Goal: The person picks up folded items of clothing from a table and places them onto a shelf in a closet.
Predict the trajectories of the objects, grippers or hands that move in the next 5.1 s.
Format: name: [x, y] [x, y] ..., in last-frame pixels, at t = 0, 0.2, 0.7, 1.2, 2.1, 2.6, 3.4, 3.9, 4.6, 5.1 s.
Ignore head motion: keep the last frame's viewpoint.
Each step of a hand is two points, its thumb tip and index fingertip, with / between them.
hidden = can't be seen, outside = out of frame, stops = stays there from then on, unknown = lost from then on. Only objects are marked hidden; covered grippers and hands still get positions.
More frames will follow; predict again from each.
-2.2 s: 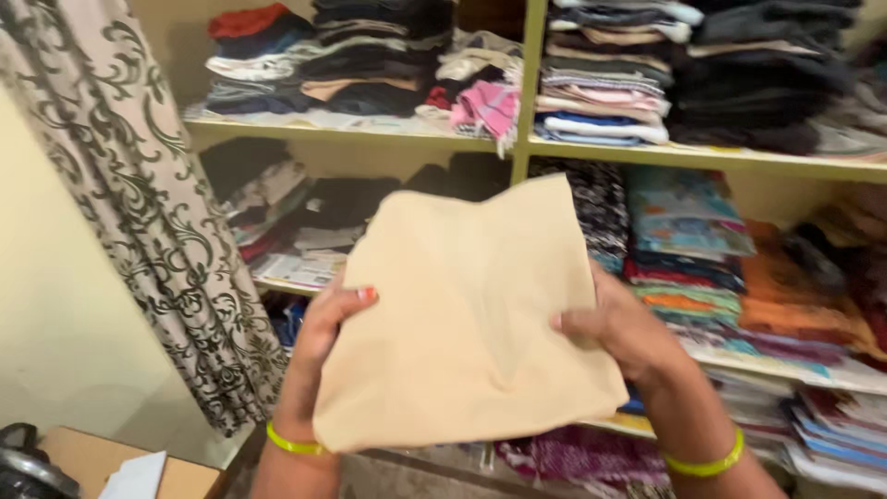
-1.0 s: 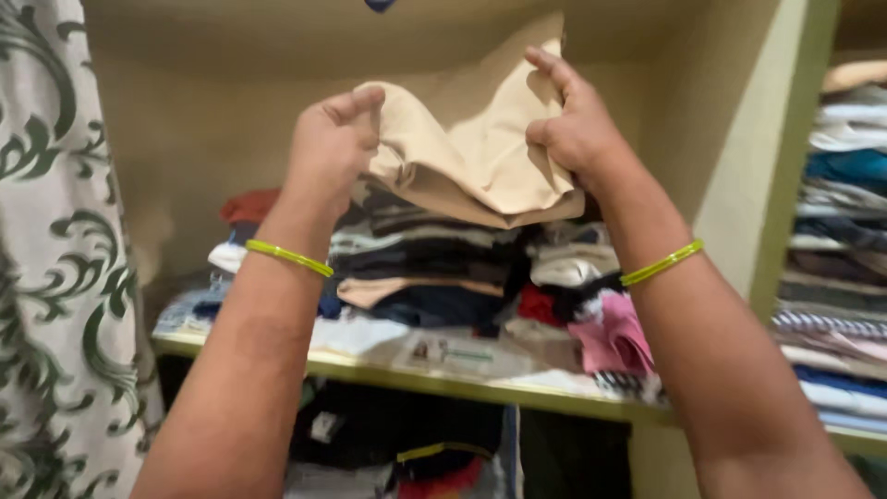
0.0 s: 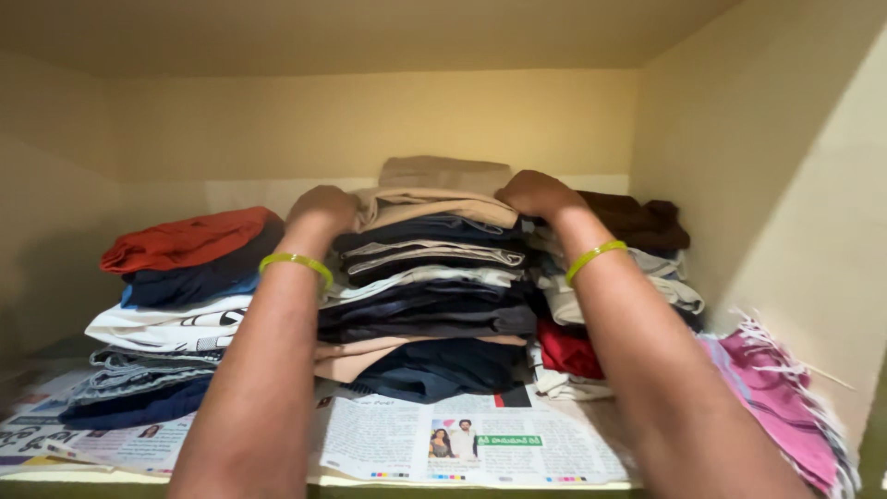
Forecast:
folded beige trousers: [441, 195] [456, 171] stops
left hand: [352, 210]/[351, 207] [338, 200]/[320, 197] [451, 194]/[426, 193] outside unknown
right hand: [496, 195]/[508, 201] [521, 192]/[527, 192] [704, 289]/[690, 276] unknown

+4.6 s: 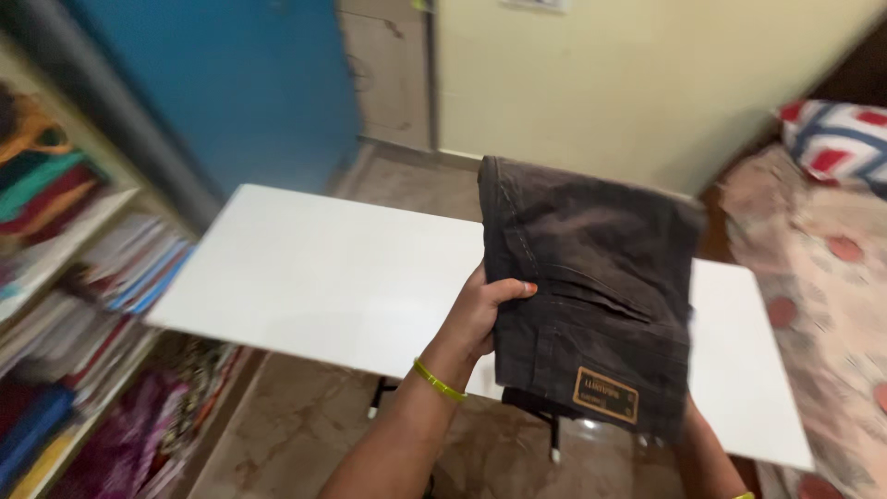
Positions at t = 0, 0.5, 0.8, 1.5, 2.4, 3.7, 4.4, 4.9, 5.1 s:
folded dark grey trousers: [589, 291] [35, 494] hidden hidden hidden hidden hidden hidden hidden
left hand: [525, 288]/[532, 254] outside unknown
right hand: [677, 320]/[624, 309] [269, 402]/[250, 340] outside unknown

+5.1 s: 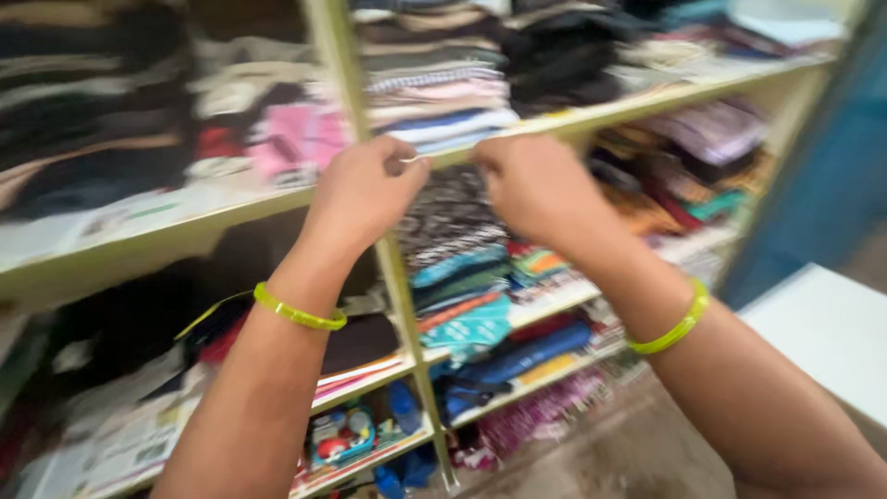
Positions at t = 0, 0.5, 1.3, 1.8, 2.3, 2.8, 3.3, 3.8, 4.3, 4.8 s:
left hand: [428, 166]/[413, 161] [724, 301]/[710, 297] outside outside outside outside outside outside outside outside
right hand: [491, 167]/[478, 161] outside outside outside outside outside outside outside outside outside

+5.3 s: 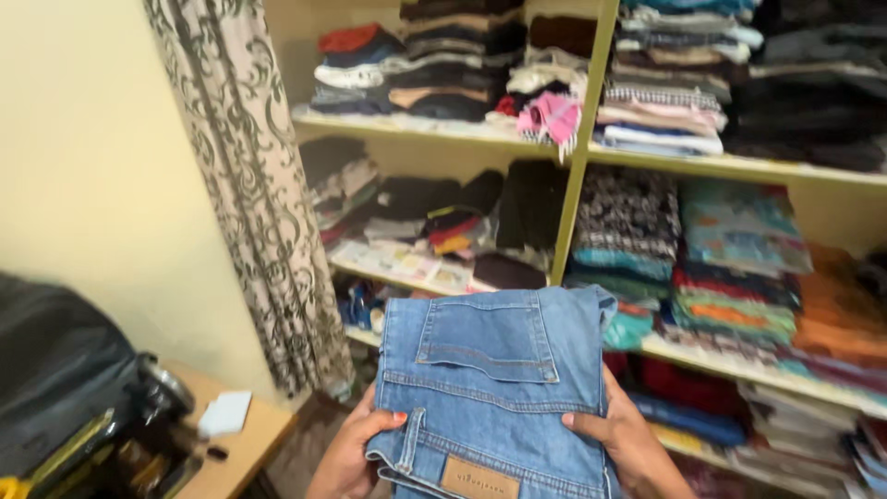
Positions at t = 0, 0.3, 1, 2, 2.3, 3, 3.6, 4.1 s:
folded blue jeans: [492, 395] [440, 269] [419, 38] outside outside outside outside hidden
left hand: [397, 413]/[405, 372] [349, 287]/[358, 260] [351, 24]/outside outside outside outside unknown
right hand: [565, 419]/[573, 353] [506, 279]/[520, 225] [474, 33]/outside outside outside outside outside [591, 78]/[606, 70]

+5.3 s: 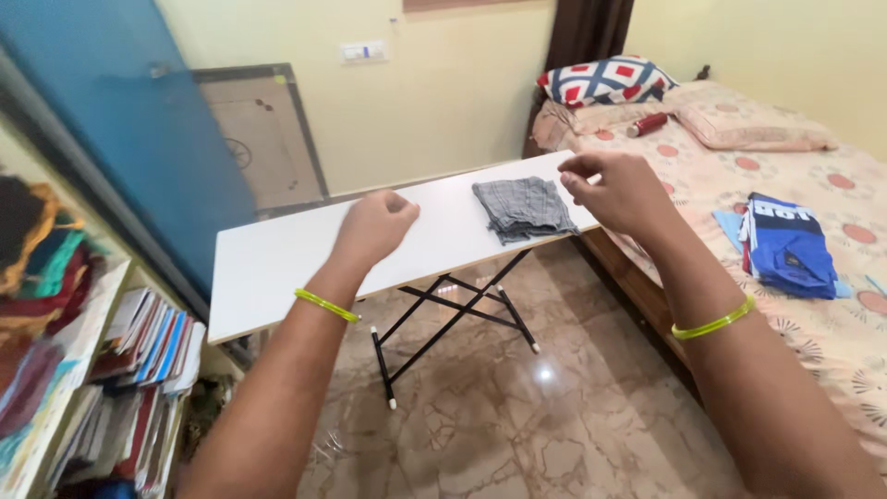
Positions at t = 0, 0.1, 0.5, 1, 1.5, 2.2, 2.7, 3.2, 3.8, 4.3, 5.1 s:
grey checked shorts: [524, 208] [524, 208] [524, 208] [524, 208] [525, 203] [515, 202] [472, 217] [327, 324] hidden hidden hidden
left hand: [418, 208]/[406, 211] [447, 214]/[438, 219] [481, 222]/[475, 227] [479, 225]/[477, 233] [491, 225]/[477, 236] [501, 200]/[503, 211] [452, 219]/[456, 223] [299, 353]/[276, 348] unknown
right hand: [566, 181]/[564, 174] [578, 183]/[577, 176] [598, 200]/[596, 199] [568, 212]/[568, 213] [548, 209]/[559, 204] [528, 204]/[534, 206] [481, 210]/[477, 207] [360, 305]/[296, 269] unknown

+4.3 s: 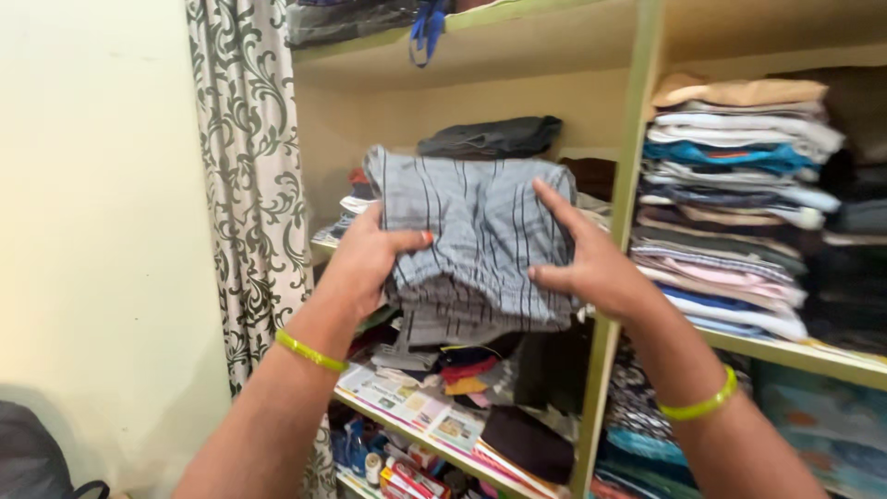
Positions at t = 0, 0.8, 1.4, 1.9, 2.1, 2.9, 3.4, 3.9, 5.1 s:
grey checked shorts: [474, 243] [434, 128] [479, 109] [491, 140] [488, 138] hidden hidden hidden hidden
left hand: [424, 240]/[424, 208] [398, 110]/[404, 94] [443, 93]/[445, 78] [461, 122]/[454, 129] [454, 129]/[448, 134] [486, 169]/[479, 163] [656, 251]/[652, 229] outside unknown
right hand: [535, 279]/[539, 182] [482, 106]/[488, 85] [524, 94]/[540, 85] [530, 131]/[541, 129] [537, 132]/[545, 126] [566, 180]/[577, 176] [754, 308]/[787, 298] unknown

